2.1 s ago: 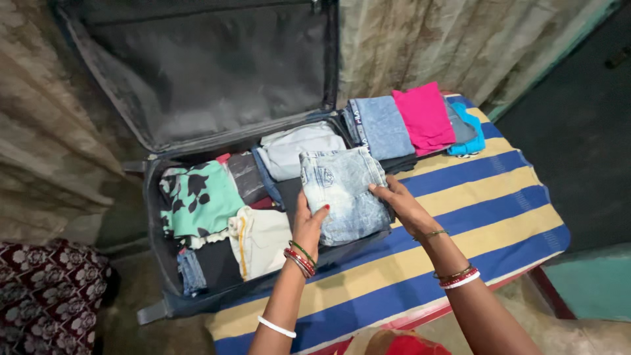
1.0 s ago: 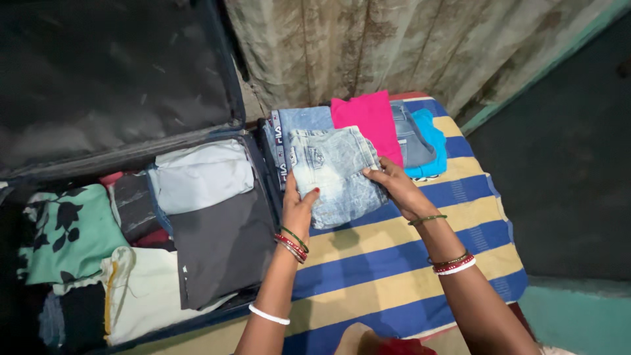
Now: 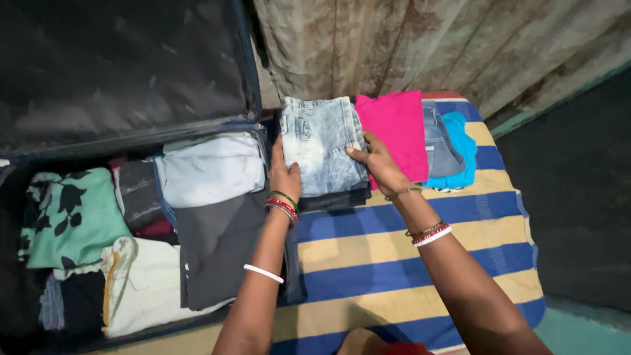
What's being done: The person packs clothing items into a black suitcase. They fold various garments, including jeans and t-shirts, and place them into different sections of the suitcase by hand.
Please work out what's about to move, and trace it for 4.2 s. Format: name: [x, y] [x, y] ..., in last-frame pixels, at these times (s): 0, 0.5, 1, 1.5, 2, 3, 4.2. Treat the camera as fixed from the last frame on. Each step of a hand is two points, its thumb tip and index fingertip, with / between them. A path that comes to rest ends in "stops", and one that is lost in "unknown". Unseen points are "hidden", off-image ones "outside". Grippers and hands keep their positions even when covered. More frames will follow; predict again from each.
left hand: [294, 166]/[281, 135] [306, 173]/[280, 135] [330, 170]/[309, 126] [340, 187]/[310, 133] [339, 185]/[310, 132] [308, 195]/[305, 153] [209, 232]/[183, 189]
right hand: [348, 151]/[348, 140] [349, 149]/[357, 132] [339, 147]/[348, 120] [322, 159]/[320, 131] [322, 158]/[318, 129] [305, 184]/[304, 153] [206, 222]/[188, 189]

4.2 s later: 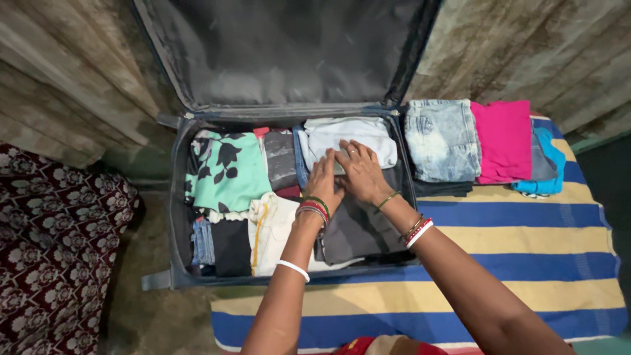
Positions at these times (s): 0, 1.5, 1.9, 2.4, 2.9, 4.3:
pale grey t-shirt with orange print: [348, 141] [336, 167] [303, 214] [281, 218] [271, 215] [270, 209]
left hand: [342, 191]/[329, 149] [311, 203]/[295, 189] [267, 211]/[270, 206] [257, 216]/[252, 206] [249, 210]/[254, 205] [256, 205]/[258, 194]
right hand: [340, 182]/[333, 149] [334, 187]/[332, 172] [308, 208]/[298, 207] [301, 204]/[297, 203] [253, 213]/[274, 187] [277, 183]/[280, 168]

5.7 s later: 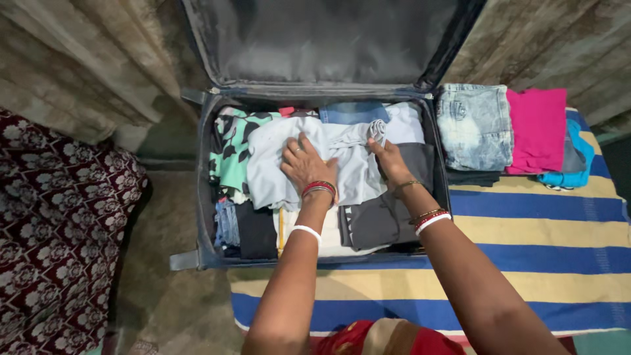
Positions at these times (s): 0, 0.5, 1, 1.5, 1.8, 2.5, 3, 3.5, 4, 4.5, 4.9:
pale grey t-shirt with orange print: [315, 163] [315, 163] [290, 165] [302, 174] [303, 174] [297, 177] [273, 176] [268, 176] [255, 180] [244, 180] [248, 178]
left hand: [335, 160]/[300, 135] [304, 151]/[300, 135] [193, 156]/[196, 146] [208, 173]/[182, 149] [285, 184]/[254, 165] [171, 157]/[170, 147] [96, 181]/[89, 172] [94, 187]/[94, 189] [80, 170]/[89, 173] [111, 156]/[121, 163] [121, 157]/[127, 157]
right hand: [370, 142]/[366, 144] [369, 139]/[367, 144] [393, 129]/[388, 127] [398, 148]/[397, 148] [405, 146]/[403, 144] [410, 141]/[408, 139] [433, 134]/[430, 130] [433, 135]/[431, 134] [411, 132]/[417, 119] [354, 156]/[352, 139] [387, 192]/[381, 170]

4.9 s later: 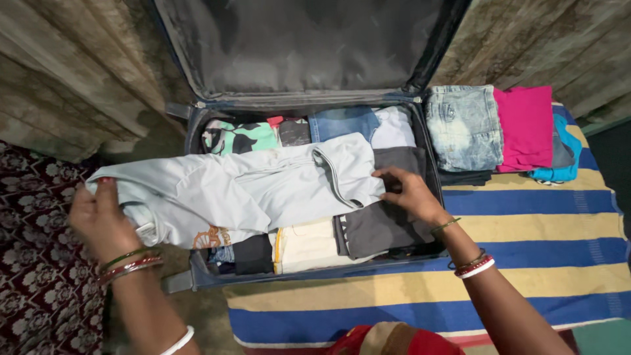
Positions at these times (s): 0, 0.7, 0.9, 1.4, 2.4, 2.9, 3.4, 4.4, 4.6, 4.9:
pale grey t-shirt with orange print: [242, 192] [246, 195] [244, 194] [249, 194] [244, 193] [250, 193] [246, 193] [291, 186] [288, 188] [290, 182]
left hand: [108, 180]/[114, 180] [115, 185]/[122, 184] [117, 183]/[123, 186] [121, 185]/[129, 186] [120, 186]/[128, 189] [122, 184]/[128, 185] [122, 180]/[127, 184] [278, 176]/[268, 170] [243, 188]/[229, 175] [241, 198]/[204, 184]
right hand: [383, 197]/[376, 176] [384, 206]/[389, 199] [376, 218]/[375, 205] [327, 179]/[343, 159] [324, 208]/[319, 195] [329, 149]/[325, 138] [320, 139]/[323, 138] [334, 160]/[329, 151] [300, 197]/[298, 184] [310, 202]/[302, 197]

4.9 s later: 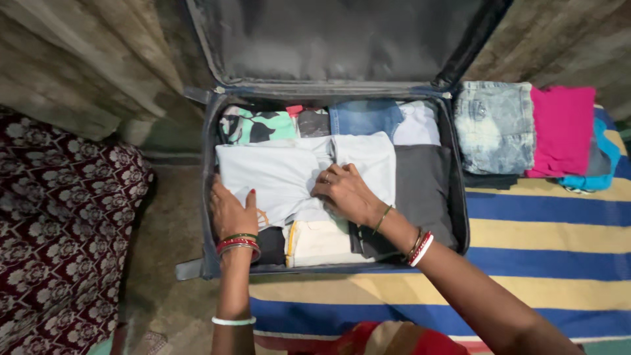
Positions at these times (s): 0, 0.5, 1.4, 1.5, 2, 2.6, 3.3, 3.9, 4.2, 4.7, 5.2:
pale grey t-shirt with orange print: [304, 179] [305, 183] [391, 176] [392, 184] [355, 185] [344, 185] [343, 185] [348, 183] [349, 186] [348, 187] [353, 186]
left hand: [253, 193]/[216, 176] [242, 186]/[225, 185] [317, 174]/[300, 163] [326, 182]/[309, 171] [325, 194]/[326, 185] [310, 180]/[305, 178] [309, 178]/[295, 173] [313, 181]/[298, 176] [312, 178]/[298, 173] [315, 181]/[291, 165] [325, 178]/[295, 153]
right hand: [323, 202]/[316, 196] [380, 172]/[401, 161] [455, 153]/[449, 129] [454, 155]/[452, 134] [343, 190]/[347, 158] [352, 208]/[343, 179] [394, 191]/[401, 177] [378, 128]/[380, 133] [384, 128]/[385, 123] [350, 161]/[357, 137] [312, 155]/[313, 141]

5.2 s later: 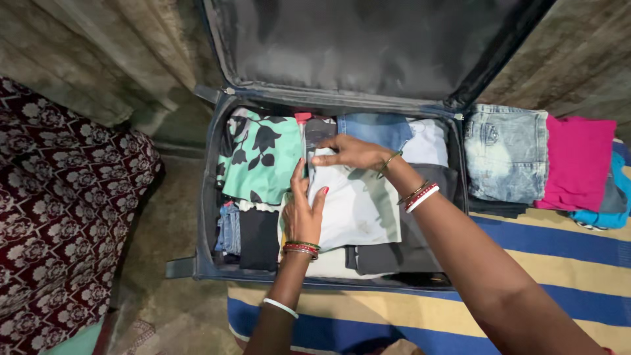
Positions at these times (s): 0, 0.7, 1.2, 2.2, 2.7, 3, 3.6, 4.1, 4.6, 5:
pale grey t-shirt with orange print: [352, 199] [370, 148] [393, 201] [391, 206] [391, 206] [391, 206] [388, 206] [387, 204] [391, 215] [393, 215]
left hand: [325, 188]/[296, 161] [335, 164]/[328, 152] [361, 245]/[370, 244] [381, 196]/[363, 165] [384, 209]/[370, 175] [366, 219]/[363, 190] [377, 259]/[390, 229] [381, 256]/[380, 216] [376, 250]/[386, 230] [365, 239]/[374, 226]
right hand: [314, 164]/[317, 148] [403, 106]/[396, 85] [446, 238]/[439, 231] [406, 180]/[422, 155] [412, 200]/[429, 172] [410, 250]/[408, 220] [404, 252]/[395, 229] [398, 242]/[389, 219] [415, 253]/[398, 232] [435, 257]/[427, 225]

